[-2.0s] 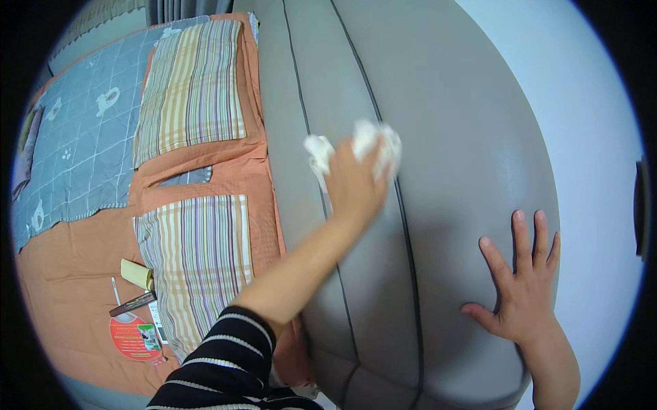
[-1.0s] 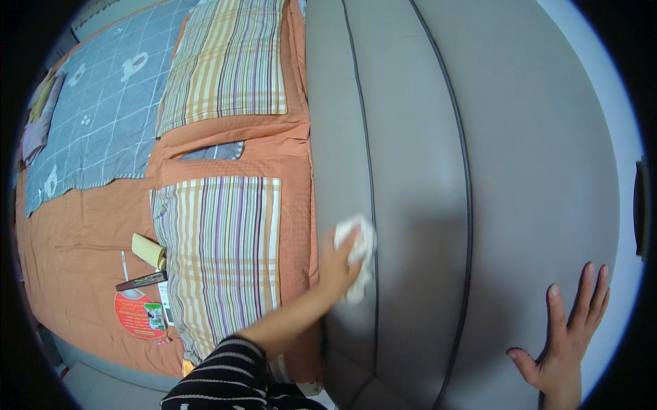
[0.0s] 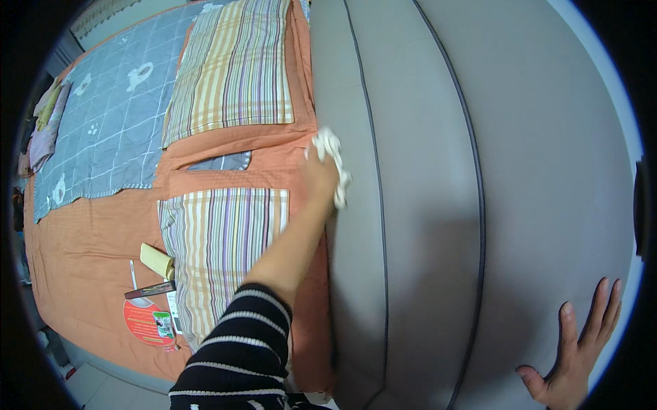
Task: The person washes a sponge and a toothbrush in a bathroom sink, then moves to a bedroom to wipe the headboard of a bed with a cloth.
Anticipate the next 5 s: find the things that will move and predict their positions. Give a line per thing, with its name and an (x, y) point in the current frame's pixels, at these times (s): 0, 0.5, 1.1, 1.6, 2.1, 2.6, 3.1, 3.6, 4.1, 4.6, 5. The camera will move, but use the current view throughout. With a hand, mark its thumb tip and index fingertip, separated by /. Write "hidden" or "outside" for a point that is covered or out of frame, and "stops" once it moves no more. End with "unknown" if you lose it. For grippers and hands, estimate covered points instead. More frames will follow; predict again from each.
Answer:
white cloth: (332, 162) (347, 311) (367, 214) (432, 232) (412, 360) (391, 153) (368, 271) (339, 256) (395, 245) (448, 392) (579, 157)
left hand: (327, 162)/(316, 149) (344, 312)/(339, 301) (377, 233)/(367, 207) (421, 247)/(414, 203) (403, 361)/(411, 354) (395, 167)/(390, 152) (361, 280)/(361, 263) (332, 257)/(326, 253) (394, 255)/(400, 248) (441, 393)/(458, 376) (577, 179)/(575, 149)

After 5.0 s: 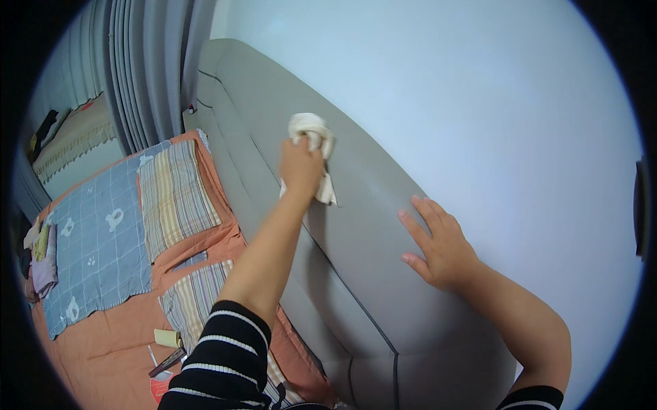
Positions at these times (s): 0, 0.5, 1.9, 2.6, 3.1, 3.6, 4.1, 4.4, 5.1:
white cloth: (313, 147) (338, 176) (453, 293) (480, 286) (468, 321) (480, 404) (504, 345) (537, 399) outside
left hand: (318, 155)/(311, 145) (330, 180)/(324, 169) (369, 276)/(362, 241) (417, 247)/(417, 210) (414, 245)/(414, 209) (416, 245)/(412, 208) (470, 337)/(483, 291) (473, 334)/(485, 290) (475, 330)/(480, 284)
right hand: (410, 256)/(408, 213) (409, 278)/(430, 206) (457, 323)/(442, 311) (488, 295)/(477, 277) (473, 325)/(462, 317) outside (504, 357)/(505, 333) (531, 401)/(535, 384) outside

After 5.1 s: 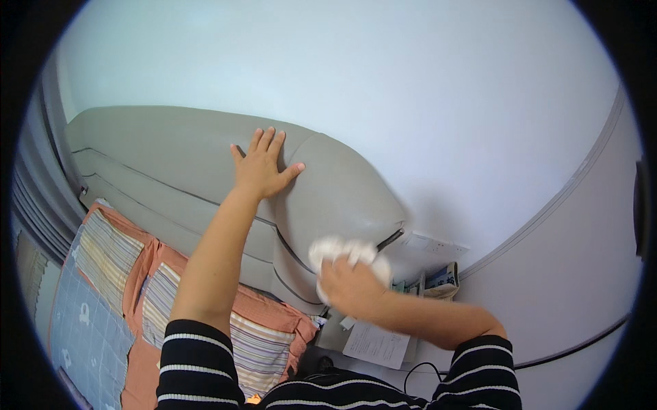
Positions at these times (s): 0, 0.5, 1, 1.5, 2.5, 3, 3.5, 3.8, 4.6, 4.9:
white cloth: (349, 260) (326, 295) (305, 295) (302, 296) hidden hidden hidden hidden hidden hidden
left hand: (299, 166)/(276, 133) (292, 166)/(269, 133) (281, 298)/(264, 276) (248, 401)/(239, 397) unknown
right hand: (337, 280)/(328, 264) (313, 313)/(306, 303) (297, 310)/(293, 304) (307, 311)/(306, 309) unknown

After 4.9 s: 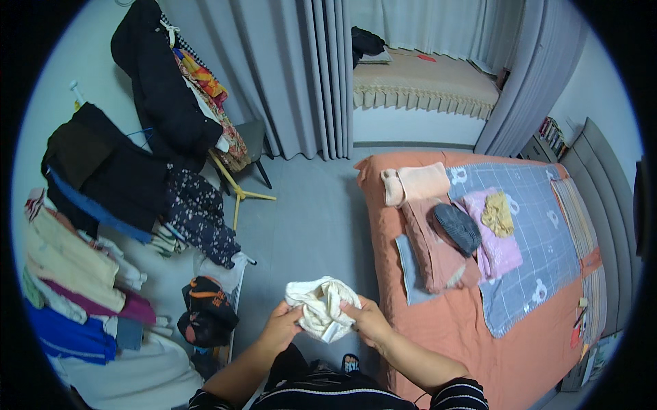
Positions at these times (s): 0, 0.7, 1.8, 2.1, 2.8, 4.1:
white cloth: (323, 306) (368, 118) (459, 95) (493, 93) (551, 123) (604, 146)
left hand: (302, 305)/(307, 296) (359, 105)/(367, 104) (451, 87)/(455, 90) (484, 84)/(485, 87) (551, 116)/(553, 121) (591, 122)/(592, 122)
right hand: (342, 303)/(334, 300) (392, 127)/(382, 135) (463, 97)/(464, 100) (499, 91)/(501, 94) (552, 126)/(551, 129) (602, 150)/(604, 146)

